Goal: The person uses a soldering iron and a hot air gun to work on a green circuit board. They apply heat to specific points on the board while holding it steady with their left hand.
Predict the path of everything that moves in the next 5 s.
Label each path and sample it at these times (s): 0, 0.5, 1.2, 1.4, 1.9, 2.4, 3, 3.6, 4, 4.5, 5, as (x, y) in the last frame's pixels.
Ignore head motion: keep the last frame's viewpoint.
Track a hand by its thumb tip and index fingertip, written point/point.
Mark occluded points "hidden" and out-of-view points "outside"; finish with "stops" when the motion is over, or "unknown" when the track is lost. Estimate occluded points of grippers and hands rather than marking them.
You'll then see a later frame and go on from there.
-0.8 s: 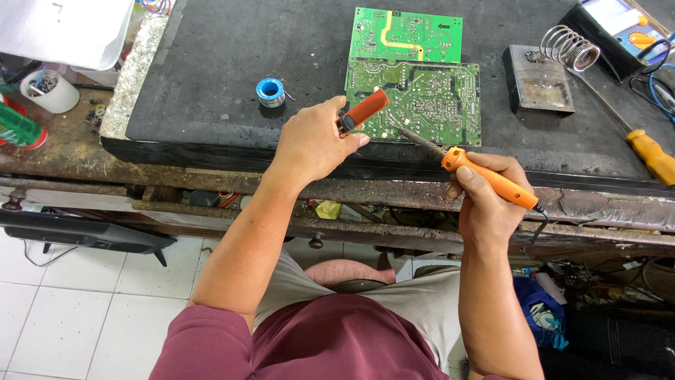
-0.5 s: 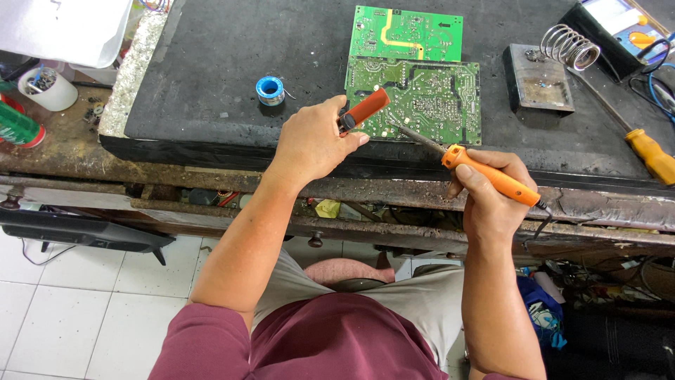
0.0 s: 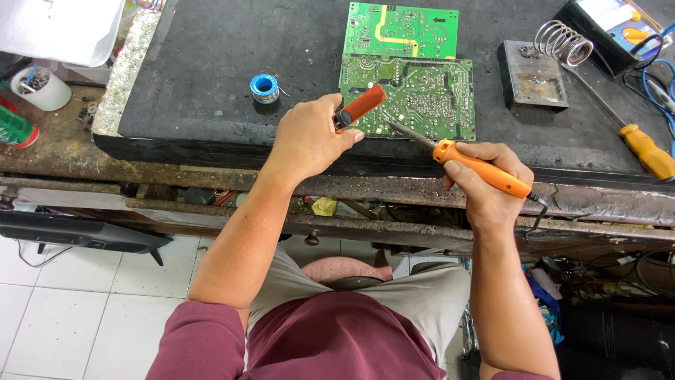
orange soldering iron: (464, 160) (461, 162) (464, 157) (465, 159) (459, 160) (461, 157) (462, 159) (475, 169) (469, 163) (474, 172) (465, 180)
red and black desoldering pump: (359, 108) (360, 109) (361, 109) (356, 105) (343, 25) (368, 7) (379, 9) (323, 91) (329, 93) (356, 103) (357, 109)
left hand: (356, 134)/(339, 100) (356, 136)/(340, 101) (355, 138)/(339, 104) (355, 141)/(342, 109) (368, 49)/(368, 40) (386, 34)/(393, 25) (399, 36)/(400, 36) (313, 92)/(321, 149) (343, 104)/(334, 112) (351, 138)/(338, 108) (345, 142)/(333, 113)
right hand: (449, 163)/(464, 148) (449, 165)/(463, 150) (452, 163)/(465, 148) (453, 165)/(466, 148) (444, 163)/(457, 152) (448, 159)/(458, 146) (447, 162)/(460, 149) (462, 170)/(477, 159) (457, 164)/(472, 153) (462, 172)/(477, 162) (455, 181)/(470, 171)

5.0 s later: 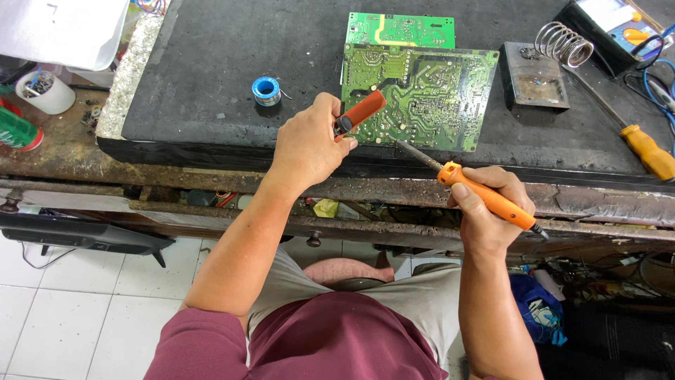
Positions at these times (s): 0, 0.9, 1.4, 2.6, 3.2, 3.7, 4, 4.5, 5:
orange soldering iron: (467, 183) (462, 176) (461, 167) (457, 170) (459, 166) (462, 163) (454, 169) (444, 177) (442, 177)
red and black desoldering pump: (360, 112) (359, 111) (359, 109) (358, 109) (360, 110) (360, 109) (360, 108) (351, 101) (355, 13)
left hand: (347, 145)/(335, 116) (348, 144)/(337, 116) (350, 139)/(339, 110) (350, 139)/(339, 110) (350, 138)/(340, 111) (350, 139)/(340, 113) (352, 139)/(340, 113) (347, 133)/(334, 104) (374, 44)/(380, 31)
right hand: (457, 184)/(472, 173) (452, 179)/(468, 167) (450, 168)/(465, 157) (442, 175)/(461, 159) (441, 176)/(457, 157) (440, 173)/(454, 156) (438, 172)/(450, 157) (428, 183)/(443, 168) (428, 183)/(441, 172)

